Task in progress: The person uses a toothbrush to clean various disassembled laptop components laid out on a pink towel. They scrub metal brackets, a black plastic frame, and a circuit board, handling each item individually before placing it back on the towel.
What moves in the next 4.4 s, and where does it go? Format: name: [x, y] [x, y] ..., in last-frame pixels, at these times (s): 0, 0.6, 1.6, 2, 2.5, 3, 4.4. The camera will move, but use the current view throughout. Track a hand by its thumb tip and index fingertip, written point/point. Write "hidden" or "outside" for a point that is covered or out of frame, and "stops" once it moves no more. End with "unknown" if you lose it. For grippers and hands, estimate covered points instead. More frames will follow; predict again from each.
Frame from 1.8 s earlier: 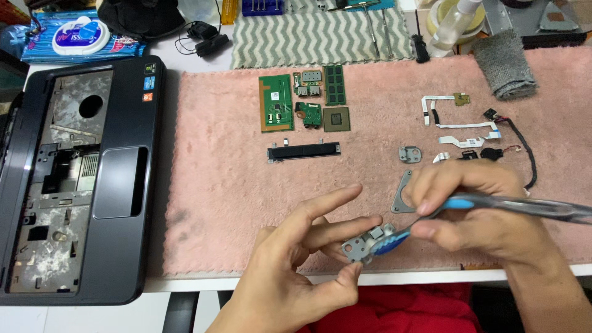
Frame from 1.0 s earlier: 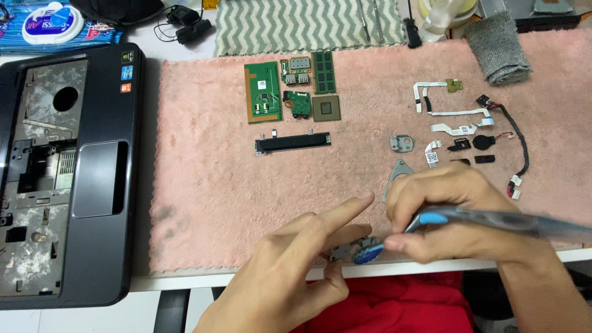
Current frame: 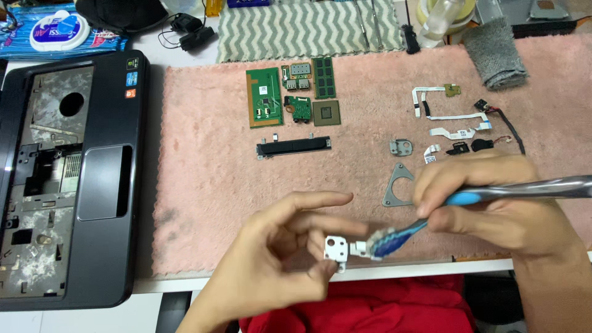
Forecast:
blue and gray toothbrush: [495, 192] [479, 196] [489, 199] [483, 191] [489, 183] [479, 180] [485, 220]
gray metal laptop hinge: [350, 250] [347, 218] [340, 204] [342, 206] [352, 209] [350, 199] [337, 224]
left hand: [336, 271]/[351, 201] [340, 242]/[337, 197] [332, 229]/[328, 202] [335, 223]/[329, 198] [334, 225]/[336, 205] [324, 217]/[339, 210] [328, 219]/[357, 194]
right hand: [426, 222]/[421, 215] [396, 203]/[391, 193] [410, 195]/[410, 183] [401, 194]/[400, 179] [404, 185]/[400, 178] [405, 163]/[393, 137] [395, 219]/[383, 211]

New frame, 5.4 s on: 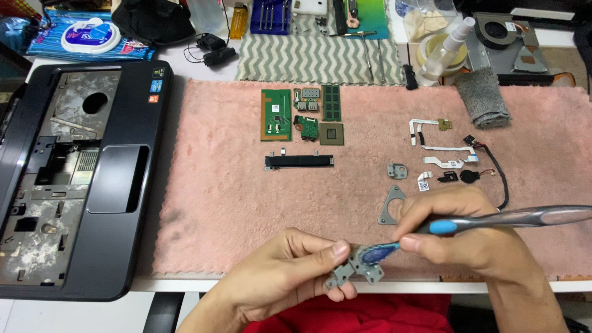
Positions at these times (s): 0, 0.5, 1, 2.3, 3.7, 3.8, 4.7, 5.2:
blue and gray toothbrush: [476, 222] [461, 228] [467, 237] [468, 225] [462, 221] [468, 220] [441, 238] [430, 252]
gray metal laptop hinge: [355, 268] [352, 286] [362, 306] [370, 240] [335, 221] [336, 218] [340, 259] [361, 304]
left hand: [344, 253]/[367, 270] [355, 271]/[369, 281] [370, 289]/[381, 304] [361, 273]/[380, 221] [333, 239]/[327, 179] [330, 229]/[329, 190] [352, 262]/[352, 266] [370, 297]/[378, 297]
right hand: [398, 243]/[396, 244] [394, 266]/[405, 254] [394, 285]/[411, 271] [393, 249]/[410, 244] [380, 217]/[411, 223] [393, 211]/[422, 220] [373, 245]/[385, 234] [367, 268]/[372, 266]

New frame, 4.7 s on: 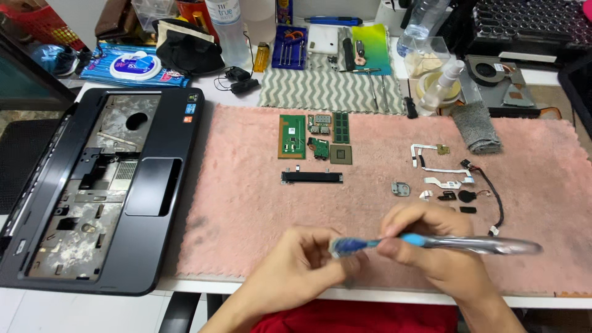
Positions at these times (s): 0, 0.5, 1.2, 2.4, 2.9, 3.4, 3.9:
blue and gray toothbrush: [437, 241] [427, 253] [465, 216] [421, 245] [489, 189] [443, 175] [466, 173]
gray metal laptop hinge: [348, 261] [368, 299] [355, 232] [355, 222] [435, 167] [398, 167] [398, 170]
left hand: [359, 265]/[359, 268] [375, 291]/[383, 295] [366, 233]/[374, 223] [359, 221]/[362, 220] [356, 222]/[362, 216] [331, 207]/[338, 201] [293, 185]/[288, 163]
right hand: [378, 248]/[388, 239] [373, 266]/[377, 266] [410, 207]/[408, 208] [374, 236]/[365, 220] [451, 170]/[448, 174] [407, 164]/[418, 179] [431, 142]/[457, 177]

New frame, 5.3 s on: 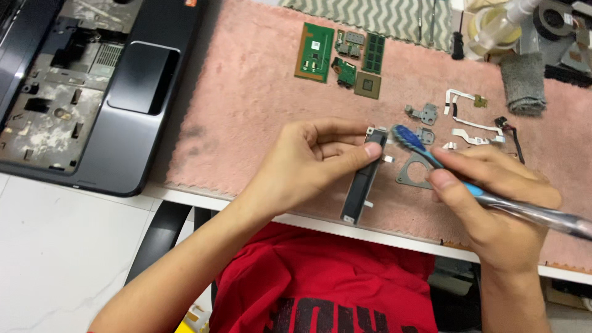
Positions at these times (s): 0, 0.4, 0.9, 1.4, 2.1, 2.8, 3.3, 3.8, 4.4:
blue and gray toothbrush: [490, 198] [477, 208] [465, 216] [472, 217] [467, 211] [432, 219] [434, 217] [424, 227] [438, 219]
black touchpad button bar with metal back: [364, 176] [368, 179] [352, 165] [342, 147] [352, 162] [347, 164] [345, 166] [350, 162] [372, 145]
left hand: [372, 154]/[374, 132] [389, 166]/[406, 151] [343, 101]/[416, 136] [301, 101]/[379, 111] [304, 106]/[390, 126] [301, 110]/[387, 125] [303, 112]/[388, 130] [296, 114]/[388, 131] [316, 102]/[404, 110]
right hand: [434, 169]/[440, 149] [430, 168]/[430, 150] [422, 168]/[424, 152] [424, 172]/[428, 154] [423, 168]/[423, 152] [409, 174]/[410, 156] [400, 172]/[396, 156] [386, 188]/[379, 178] [405, 181]/[398, 165]

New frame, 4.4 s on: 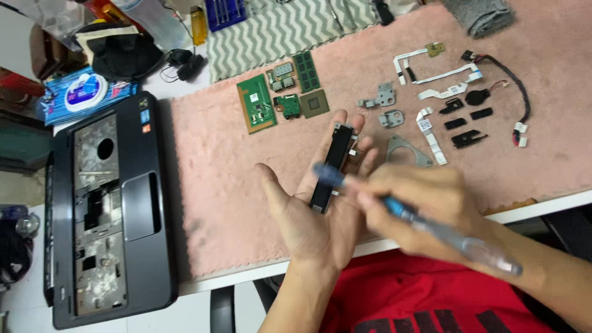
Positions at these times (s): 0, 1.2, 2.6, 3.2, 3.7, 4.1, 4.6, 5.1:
blue and gray toothbrush: [414, 219] [457, 208] [492, 178] [516, 166] [510, 173] [489, 180] [473, 201] [476, 187]
black touchpad button bar with metal back: [332, 166] [367, 150] [357, 184] [346, 165] [366, 174] stops
left hand: [257, 164]/[341, 121] [300, 151]/[376, 101] [282, 170]/[381, 127] [326, 151]/[358, 116] [356, 156]/[374, 129] [310, 147]/[377, 126] [291, 151]/[369, 121] [295, 150]/[374, 125]
right hand: [365, 196]/[351, 184] [409, 200]/[395, 185] [431, 158]/[424, 142] [451, 137]/[442, 119] [439, 146]/[432, 133] [429, 149]/[424, 133] [411, 185]/[401, 168] [416, 157]/[404, 145]

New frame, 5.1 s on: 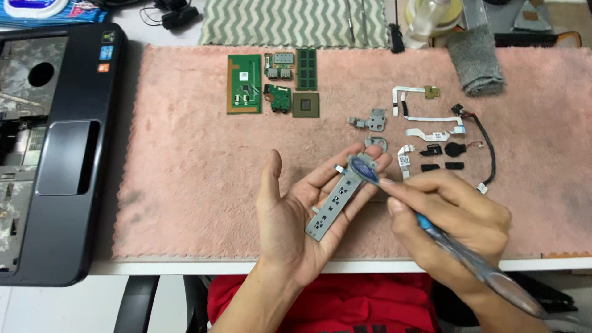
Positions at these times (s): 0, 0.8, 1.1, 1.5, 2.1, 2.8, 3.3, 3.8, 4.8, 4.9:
blue and gray toothbrush: [442, 239] [400, 283] [459, 222] [447, 227] [413, 251] [447, 233] [449, 237] [441, 239] [473, 229] [489, 226]
black touchpad button bar with metal back: [339, 197] [337, 184] [328, 193] [338, 197] [334, 204] [336, 212] [370, 224] [378, 226] [362, 201] [362, 212]
left hand: [276, 148]/[363, 148] [268, 148]/[350, 140] [276, 153]/[342, 137] [329, 182]/[331, 135] [330, 187]/[310, 144] [337, 196]/[318, 161] [385, 216]/[362, 182] [388, 216]/[370, 179] [375, 210]/[357, 196] [368, 212]/[362, 200]
right hand: [394, 193]/[387, 177] [353, 248]/[334, 233] [442, 194]/[442, 177] [419, 197]/[418, 178] [381, 212]/[380, 199] [425, 196]/[427, 176] [413, 203]/[403, 193] [406, 206]/[402, 205] [454, 185]/[439, 175] [481, 188]/[442, 170]

